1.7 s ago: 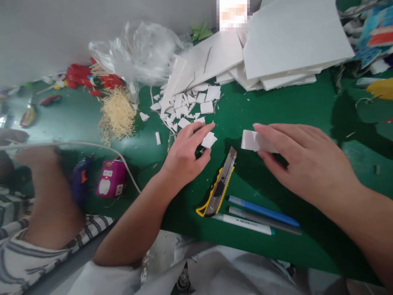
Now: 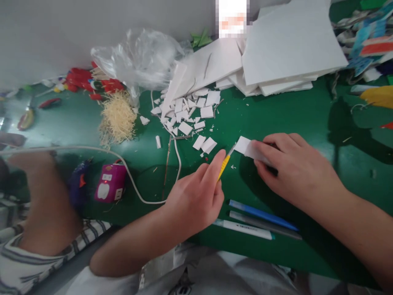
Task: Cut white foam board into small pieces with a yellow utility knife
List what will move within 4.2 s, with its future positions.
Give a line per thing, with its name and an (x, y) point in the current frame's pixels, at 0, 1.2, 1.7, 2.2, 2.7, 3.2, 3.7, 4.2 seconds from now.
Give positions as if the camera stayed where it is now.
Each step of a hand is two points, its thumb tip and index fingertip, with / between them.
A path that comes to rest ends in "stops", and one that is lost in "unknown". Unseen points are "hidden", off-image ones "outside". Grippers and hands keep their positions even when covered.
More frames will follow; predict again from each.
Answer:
yellow utility knife: (223, 166) (233, 153) (235, 152) (235, 152) (237, 150) (235, 153) (229, 163) (223, 176)
white foam board strip: (254, 152) (248, 153) (249, 153) (247, 153) (246, 152) (246, 152) (246, 152) (248, 149)
left hand: (215, 179)/(227, 155) (223, 179)/(232, 156) (221, 181)/(232, 156) (219, 179)/(231, 155) (221, 179)/(231, 156) (217, 183)/(228, 158) (210, 192)/(225, 167) (217, 199)/(229, 178)
right hand: (259, 156)/(254, 150) (251, 157)/(247, 151) (251, 158)/(246, 151) (251, 159)/(246, 152) (252, 160)/(244, 153) (251, 159)/(244, 153) (251, 159)/(245, 153) (255, 156)/(246, 149)

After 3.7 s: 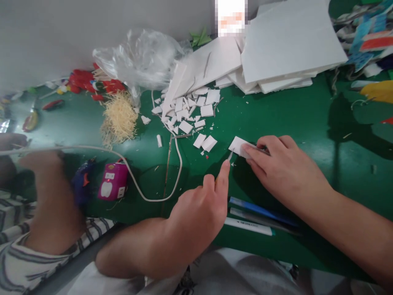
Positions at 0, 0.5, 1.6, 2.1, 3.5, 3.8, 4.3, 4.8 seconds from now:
yellow utility knife: (229, 160) (223, 174) (216, 188) (216, 188) (216, 188) (216, 188) (225, 177) (217, 165)
white foam board strip: (246, 150) (248, 146) (240, 161) (244, 159) (259, 144) (259, 144) (261, 144) (258, 146)
narrow white foam piece: hidden hidden (222, 163) (226, 161) hidden (208, 135) (208, 132) (208, 132)
left hand: (210, 189)/(225, 165) (217, 196)/(229, 176) (227, 158)/(224, 160) (222, 175)/(235, 148) (206, 147)/(212, 131) (205, 148)/(214, 123) (218, 193)/(213, 182) (214, 172)/(221, 155)
right hand: (251, 156)/(245, 151) (255, 153)/(246, 147) (249, 164)/(238, 153) (250, 163)/(241, 150) (265, 149)/(255, 131) (262, 149)/(253, 133) (268, 150)/(261, 133) (265, 153)/(258, 138)

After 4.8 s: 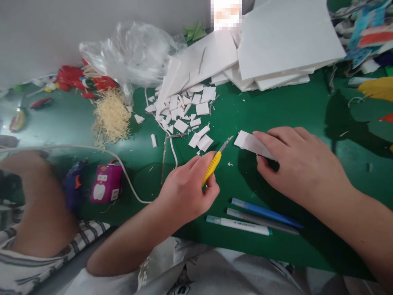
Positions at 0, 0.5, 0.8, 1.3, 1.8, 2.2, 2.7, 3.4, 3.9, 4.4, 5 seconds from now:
yellow utility knife: (212, 166) (222, 159) (238, 149) (240, 147) (240, 147) (242, 147) (238, 151) (223, 186) (218, 195) stops
white foam board strip: (255, 145) (249, 146) (248, 145) (247, 145) (247, 146) (247, 145) (247, 146) (247, 146) (241, 159) (249, 165) (283, 134)
square white foam piece: hidden hidden hidden hidden hidden hidden hidden hidden (222, 158) (230, 168) (219, 157)
left hand: (209, 173)/(217, 155) (218, 172)/(227, 149) (229, 174)/(236, 153) (225, 174)/(236, 153) (224, 176)/(233, 151) (225, 179)/(236, 153) (220, 181)/(232, 157) (225, 198)/(223, 176) (227, 152)/(220, 158) (239, 163)/(230, 168) (218, 153)/(222, 148)
right hand: (262, 153)/(255, 137) (257, 155)/(249, 150) (256, 155)/(247, 150) (255, 156)/(247, 149) (254, 155)/(244, 150) (255, 155)/(243, 148) (254, 155)/(243, 147) (256, 153)/(241, 134) (251, 165)/(234, 152) (250, 167)/(228, 155) (269, 136)/(270, 105)

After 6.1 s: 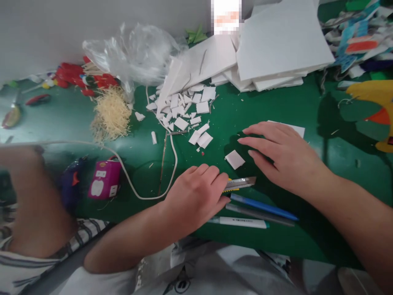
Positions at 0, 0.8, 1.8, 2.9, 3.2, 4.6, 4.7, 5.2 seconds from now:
yellow utility knife: (233, 184) (210, 163) (229, 154) (228, 157) (225, 158) (228, 155) stops
square white foam piece: (235, 159) (235, 155) (236, 152) stops
left hand: (224, 193)/(221, 187) (206, 171)/(213, 152) (212, 180)/(226, 161) (213, 183)/(225, 163) (212, 185)/(223, 166) (210, 181)/(226, 163) stops
right hand: (252, 148)/(236, 144) (238, 161)/(239, 151) (244, 153)/(239, 151) (242, 152)/(240, 152) (241, 152)/(240, 153) (241, 160)/(238, 148) (246, 157)/(234, 141) (245, 153)/(232, 145)

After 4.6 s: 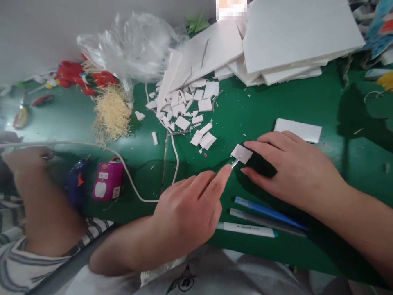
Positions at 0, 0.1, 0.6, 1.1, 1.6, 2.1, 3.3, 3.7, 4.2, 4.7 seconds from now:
yellow utility knife: (233, 165) (232, 164) (232, 162) (233, 164) (233, 163) (231, 167) (228, 169) stops
left hand: (213, 188)/(231, 168) (213, 187)/(229, 167) (215, 186)/(229, 167) (217, 189)/(229, 169) (218, 188)/(229, 168) (215, 192)/(226, 171) (211, 198)/(223, 177) stops
right hand: (247, 162)/(244, 149) (252, 160)/(239, 142) (251, 156)/(237, 146) (244, 156)/(243, 150) (247, 157)/(241, 151) stops

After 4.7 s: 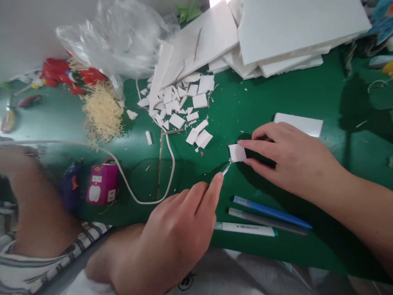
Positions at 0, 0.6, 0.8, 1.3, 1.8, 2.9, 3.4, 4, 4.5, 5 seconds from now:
yellow utility knife: (225, 170) (231, 163) (231, 163) (232, 163) (232, 164) (228, 169) stops
left hand: (209, 200)/(222, 178) (213, 188)/(227, 168) (213, 187)/(229, 168) (215, 188)/(228, 169) (216, 188)/(227, 168) (203, 201)/(223, 177) stops

